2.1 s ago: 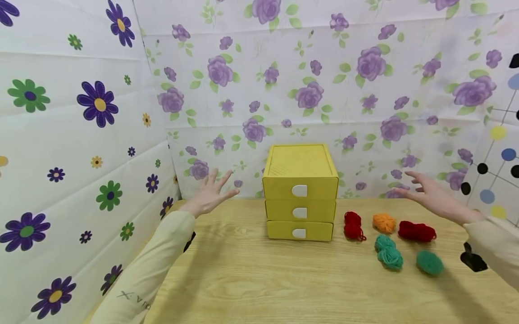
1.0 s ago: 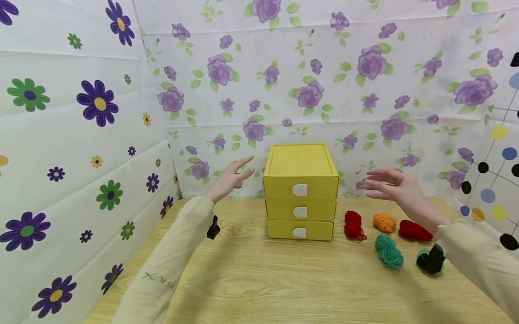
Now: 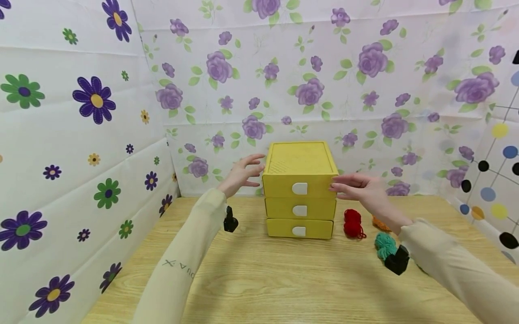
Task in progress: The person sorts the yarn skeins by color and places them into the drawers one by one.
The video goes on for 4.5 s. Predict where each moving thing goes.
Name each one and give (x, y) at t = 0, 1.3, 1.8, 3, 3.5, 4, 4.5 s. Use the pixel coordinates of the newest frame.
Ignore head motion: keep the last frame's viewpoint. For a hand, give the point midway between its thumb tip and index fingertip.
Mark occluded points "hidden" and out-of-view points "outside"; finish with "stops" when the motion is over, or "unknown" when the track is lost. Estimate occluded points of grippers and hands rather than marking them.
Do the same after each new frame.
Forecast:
right hand: (330, 183) (310, 187) (306, 187) (304, 187) (305, 190) (306, 192) (306, 197)

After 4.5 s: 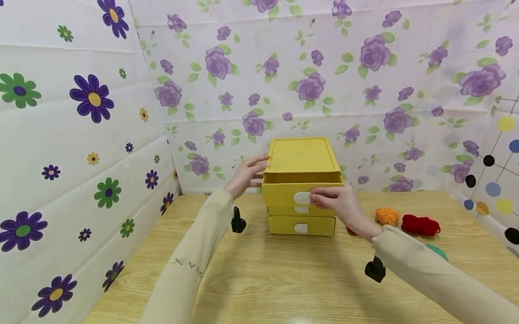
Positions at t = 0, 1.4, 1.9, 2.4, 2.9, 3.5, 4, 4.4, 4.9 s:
right hand: (307, 195) (310, 201) (313, 199) (325, 189) (348, 173) (358, 167) (357, 174) (354, 185) (350, 197)

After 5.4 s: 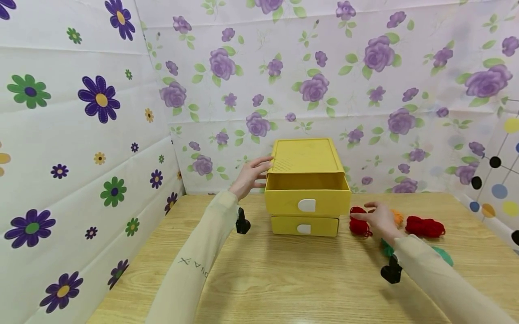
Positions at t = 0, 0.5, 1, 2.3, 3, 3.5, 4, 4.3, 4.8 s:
red yarn skein: (359, 221) (359, 221) (359, 221) (364, 199) (374, 182) (368, 166) (347, 162) (329, 162) (306, 166)
right hand: (353, 208) (353, 214) (353, 217) (359, 195) (369, 179) (365, 164) (345, 159) (329, 161) (306, 165)

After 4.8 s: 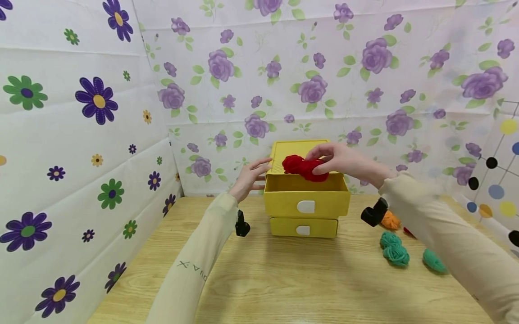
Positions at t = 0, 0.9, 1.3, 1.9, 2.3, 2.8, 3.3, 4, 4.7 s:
red yarn skein: (305, 167) (284, 190) stops
right hand: (305, 166) (289, 174) (292, 171) (311, 160) (333, 158) (357, 164) (375, 171) (396, 184) (406, 196)

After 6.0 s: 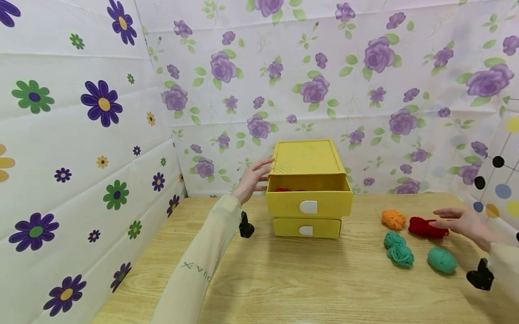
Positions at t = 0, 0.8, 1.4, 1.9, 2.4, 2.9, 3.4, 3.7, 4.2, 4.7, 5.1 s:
red yarn skein: (428, 228) (428, 227) (427, 223) (419, 213) (406, 202) (394, 194) (383, 183) (377, 175) (359, 169) (341, 170) (329, 174)
right hand: (423, 215) (422, 224) (422, 221) (414, 209) (404, 199) (393, 190) (382, 180) (377, 172) (359, 167) (341, 168) (330, 171)

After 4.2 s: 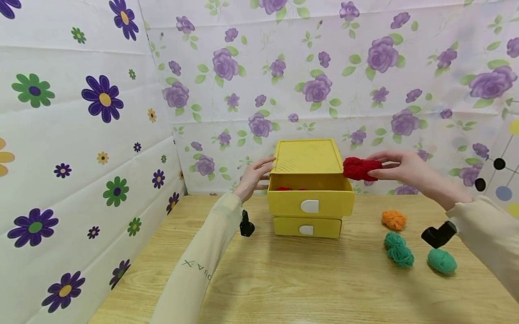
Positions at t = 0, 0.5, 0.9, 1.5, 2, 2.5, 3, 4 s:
red yarn skein: (362, 169) (344, 170) (332, 173) (332, 188) stops
right hand: (361, 167) (343, 168) (332, 171) (329, 170) (332, 165) (329, 173) (324, 189) (315, 205)

